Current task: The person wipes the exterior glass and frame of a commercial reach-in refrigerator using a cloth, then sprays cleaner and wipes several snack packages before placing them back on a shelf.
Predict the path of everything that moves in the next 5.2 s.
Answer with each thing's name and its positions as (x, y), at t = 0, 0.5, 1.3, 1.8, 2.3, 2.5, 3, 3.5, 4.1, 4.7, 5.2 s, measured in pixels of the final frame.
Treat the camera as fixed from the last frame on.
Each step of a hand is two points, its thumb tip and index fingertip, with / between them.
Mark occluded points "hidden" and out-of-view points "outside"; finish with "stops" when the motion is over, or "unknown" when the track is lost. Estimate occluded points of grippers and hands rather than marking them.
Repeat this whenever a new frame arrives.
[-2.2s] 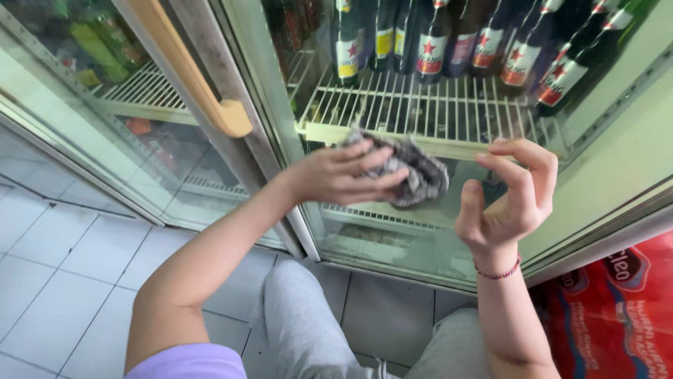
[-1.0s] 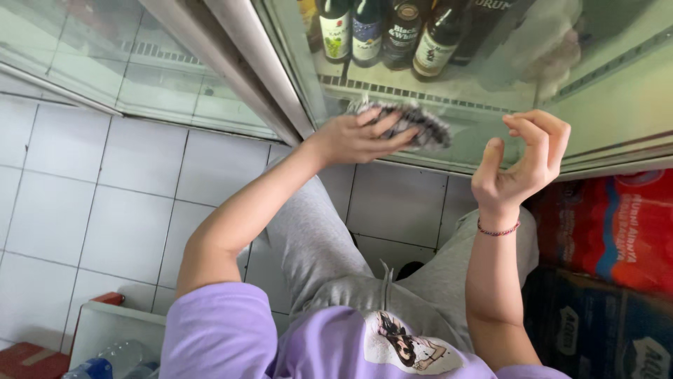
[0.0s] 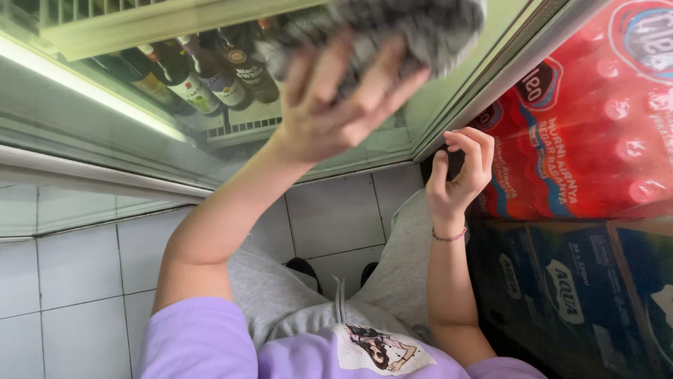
black-and-white checkered cloth: (384, 37) outside (334, 53) (296, 158) (241, 195) (174, 187) (210, 199) (231, 136) (285, 155) (343, 170) (431, 136)
left hand: (378, 96)/(403, 76) (491, 42)/(548, 9) (357, 115)/(371, 101) (297, 176)/(304, 167) (243, 187)/(221, 200) (206, 178)/(174, 188) (230, 190)/(206, 198) (252, 149)/(231, 155) (307, 168)/(302, 165) (337, 183)/(349, 175) (415, 153)/(433, 140)
right hand: (442, 151)/(446, 135) (463, 149)/(470, 134) (417, 151)/(418, 137) (338, 167)/(330, 156) (293, 191)/(282, 184) (294, 197)/(284, 191) (292, 209)/(281, 202) (307, 202)/(298, 195) (351, 175)/(345, 166) (402, 169)/(399, 157) (454, 173)/(457, 160)

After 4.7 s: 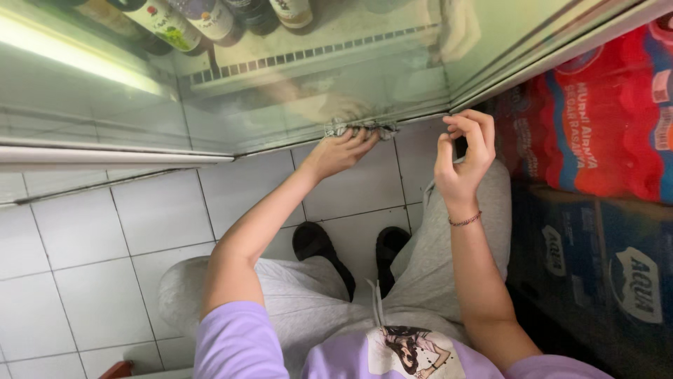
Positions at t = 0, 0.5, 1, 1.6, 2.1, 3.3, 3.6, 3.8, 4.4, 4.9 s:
black-and-white checkered cloth: (363, 131) (492, 90) (487, 11) (428, 128) (561, 157) hidden hidden hidden hidden hidden
left hand: (355, 146)/(369, 137) (466, 114)/(495, 96) (581, 70)/(630, 39) (425, 150)/(438, 139) (551, 191)/(620, 81) unknown
right hand: (446, 137)/(446, 122) (521, 146)/(531, 129) (547, 146)/(563, 129) (524, 154)/(536, 138) (632, 185)/(571, 94) unknown

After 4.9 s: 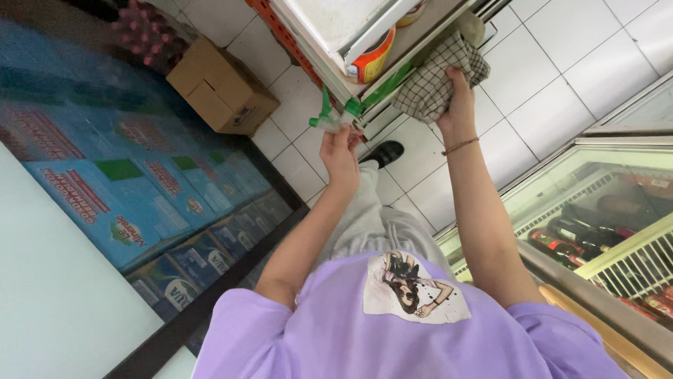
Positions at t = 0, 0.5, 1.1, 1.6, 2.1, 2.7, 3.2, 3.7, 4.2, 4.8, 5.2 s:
black-and-white checkered cloth: (440, 80) (457, 123) (598, 157) outside outside outside outside outside outside outside outside
olive green cloth: (466, 29) (469, 71) (642, 109) outside outside outside outside outside outside outside outside
green spray bottle: (373, 97) (400, 124) (659, 109) outside outside outside hidden hidden hidden hidden hidden
left hand: (343, 127)/(345, 128) (366, 175)/(370, 174) (566, 132)/(558, 117) outside outside outside outside outside outside outside outside
right hand: (449, 70)/(443, 61) (480, 113)/(467, 96) (636, 147)/(623, 122) outside outside outside outside outside outside outside outside

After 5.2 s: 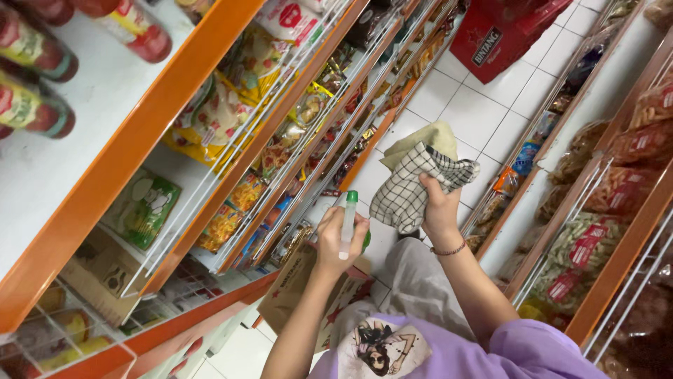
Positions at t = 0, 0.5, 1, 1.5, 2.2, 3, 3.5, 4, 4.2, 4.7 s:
black-and-white checkered cloth: (419, 187) (534, 49) outside outside outside outside outside outside outside outside
olive green cloth: (423, 141) (537, 13) outside outside outside outside outside outside outside outside
green spray bottle: (352, 228) (513, 47) outside outside outside outside outside outside outside outside
left hand: (366, 219)/(360, 220) (499, 74)/(491, 78) outside outside outside outside outside outside outside outside
right hand: (424, 173)/(429, 153) (532, 46)/(535, 36) outside outside outside outside outside outside outside outside

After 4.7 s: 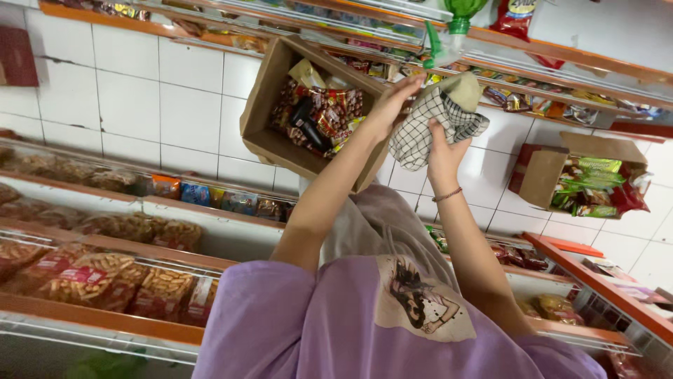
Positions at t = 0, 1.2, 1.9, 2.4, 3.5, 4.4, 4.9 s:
black-and-white checkered cloth: (433, 128) (297, 79) stops
olive green cloth: (461, 91) (255, 124) (271, 122) (268, 126) (377, 217) (465, 179) (401, 178)
Golden City chocolate ball packet: (339, 112) (339, 112) (333, 107) (332, 94) (436, 121) (437, 100) (456, 115)
left hand: (418, 87)/(425, 78) (271, 137)/(266, 125) (277, 125)/(279, 119) (271, 124)/(258, 106) (377, 215)/(345, 194) (453, 194)/(469, 173) (403, 192)/(377, 159)
right hand: (432, 120)/(449, 107) (313, 90)/(311, 71) (320, 94)/(322, 93) (343, 92)/(343, 96) (493, 122)/(471, 89) (518, 112)/(448, 101) (544, 79)/(483, 55)

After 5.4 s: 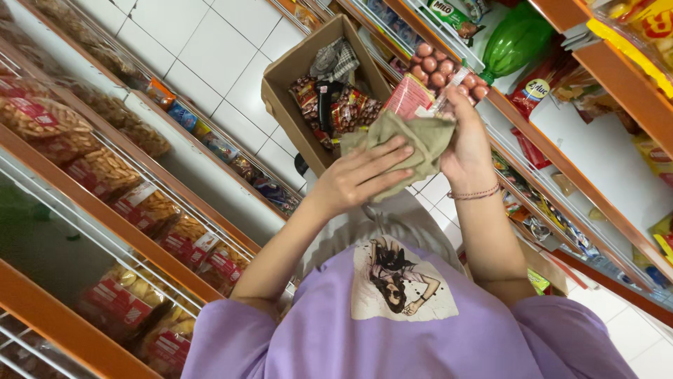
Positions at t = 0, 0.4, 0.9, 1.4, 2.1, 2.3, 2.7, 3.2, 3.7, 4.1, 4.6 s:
black-and-white checkered cloth: (334, 60) (334, 60) (334, 60) (334, 60) (344, 59) (342, 55) (350, 84) (353, 119) (335, 131) (335, 134) (333, 87)
olive green cloth: (402, 149) (386, 93) (379, 106) (317, 91) (305, 91) (305, 91) (305, 91) (305, 91) (305, 91) (305, 91) hidden
Golden City chocolate ball packet: (426, 97) (441, 102) (404, 71) (416, 88) (386, 101) (390, 92) (376, 75) (378, 65) (383, 93) (372, 86) (382, 121)
left hand: (386, 177)/(402, 164) (401, 147)/(405, 108) (377, 148)/(395, 124) (326, 113)/(320, 91) (344, 74)/(334, 64) (346, 75)/(331, 60) (371, 119)/(380, 94) (368, 147)/(376, 116) (361, 152)/(352, 126) (358, 154)/(360, 138) (368, 130)/(357, 75)
right hand: (458, 88)/(440, 76) (429, 98)/(408, 79) (448, 57)/(404, 45) (434, 71)/(428, 59) (403, 86)/(395, 79) (406, 79)/(402, 70) (398, 81)/(379, 73) (428, 40)/(387, 28) (393, 100)/(399, 59) (407, 88)/(381, 66) (393, 108)/(377, 87)

